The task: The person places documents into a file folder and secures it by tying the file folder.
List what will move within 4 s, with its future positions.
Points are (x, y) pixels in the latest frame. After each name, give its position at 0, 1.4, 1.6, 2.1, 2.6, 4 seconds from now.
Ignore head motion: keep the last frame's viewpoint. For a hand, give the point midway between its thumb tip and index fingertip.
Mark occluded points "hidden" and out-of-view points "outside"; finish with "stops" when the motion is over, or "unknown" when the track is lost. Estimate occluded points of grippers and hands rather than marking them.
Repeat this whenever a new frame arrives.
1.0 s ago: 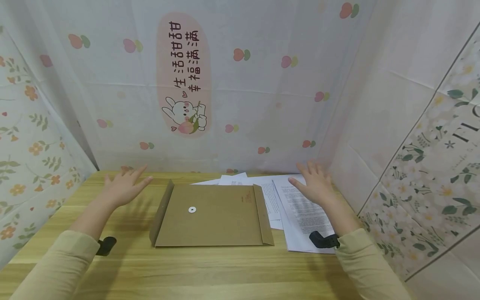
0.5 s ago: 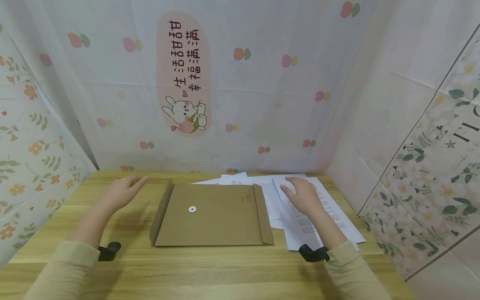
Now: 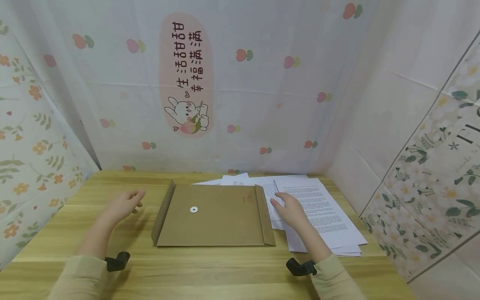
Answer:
brown paper file folder: (215, 214) (215, 214) (215, 214) (215, 214) (213, 213) (201, 206)
left hand: (145, 193) (160, 208) (160, 208) (159, 208) (165, 210) unknown
right hand: (275, 197) (259, 211) (263, 207) (267, 203) (269, 201) (263, 197)

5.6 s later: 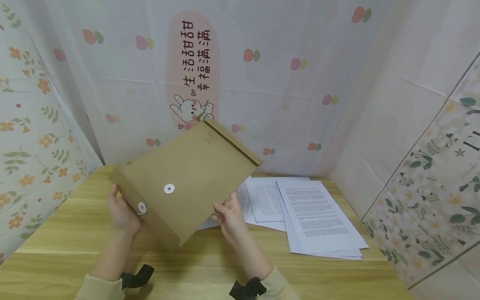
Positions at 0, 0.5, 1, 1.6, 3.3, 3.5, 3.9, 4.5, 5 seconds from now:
brown paper file folder: (185, 179) (179, 191) (175, 206) (153, 195) (132, 218) stops
right hand: (219, 195) (220, 199) (217, 197) (201, 211) (190, 221) stops

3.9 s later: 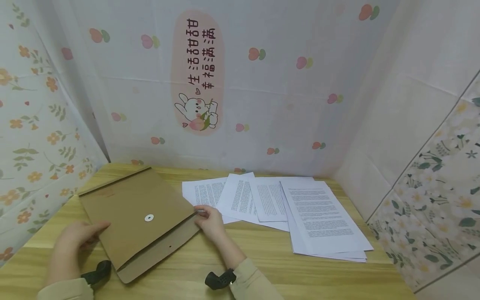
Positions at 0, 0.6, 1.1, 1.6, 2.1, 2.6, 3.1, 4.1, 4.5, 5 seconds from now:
left hand: (100, 231) (104, 231) (110, 218) (152, 222) (157, 233) (163, 222) (157, 227) (163, 227) (174, 234) (193, 225)
right hand: (195, 216) (193, 219) (193, 217) (193, 227) (193, 238) (194, 241) (196, 238) (199, 236) (207, 233) (227, 223)

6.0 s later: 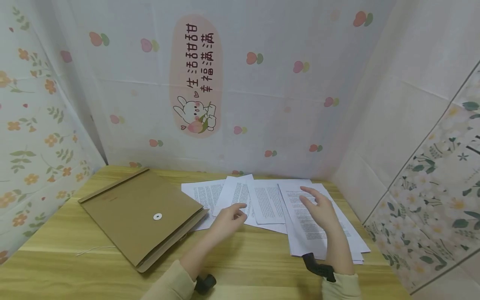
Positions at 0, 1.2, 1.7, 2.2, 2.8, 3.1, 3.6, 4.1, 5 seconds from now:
thin sheaf of printed documents: (317, 216) (316, 216) (312, 218) (307, 221) (305, 221) (303, 218) (298, 213) (296, 213) (299, 208)
left hand: (250, 212) (277, 213) (285, 218) (293, 228) (287, 223) (281, 221) (273, 214) (270, 214) (270, 207)
right hand: (303, 192) (351, 213) (349, 217) (344, 219) (339, 221) (338, 218) (334, 213) (329, 215) (334, 202)

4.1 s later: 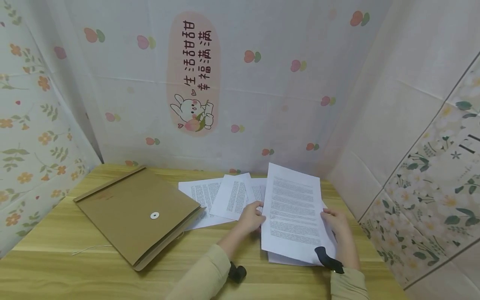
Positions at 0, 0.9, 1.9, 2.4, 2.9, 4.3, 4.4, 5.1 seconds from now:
thin sheaf of printed documents: (293, 211) (296, 206) (274, 205) (245, 189) (226, 183) (239, 214) (239, 215) (245, 213)
left hand: (267, 212) (268, 205) (253, 202) (226, 194) (211, 198) (175, 217) (172, 227) (162, 234)
right hand: (326, 213) (330, 200) (308, 188) (293, 199) (277, 207) (285, 223) (286, 223) (292, 222)

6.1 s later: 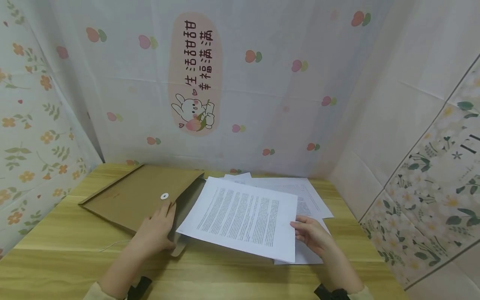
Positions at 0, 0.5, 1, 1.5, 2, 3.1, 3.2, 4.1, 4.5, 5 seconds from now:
thin sheaf of printed documents: (241, 217) (238, 222) (223, 222) (211, 222) (199, 219) (188, 210) (187, 209) (185, 205) (187, 206) hidden
left hand: (176, 227) (175, 227) (177, 228) (177, 228) (178, 227) (180, 230) (180, 230) (181, 230) (183, 232) (189, 237)
right hand: (292, 223) (287, 226) (270, 226) (254, 225) (237, 220) (203, 208) (201, 209) (192, 210) (194, 212) (203, 211)

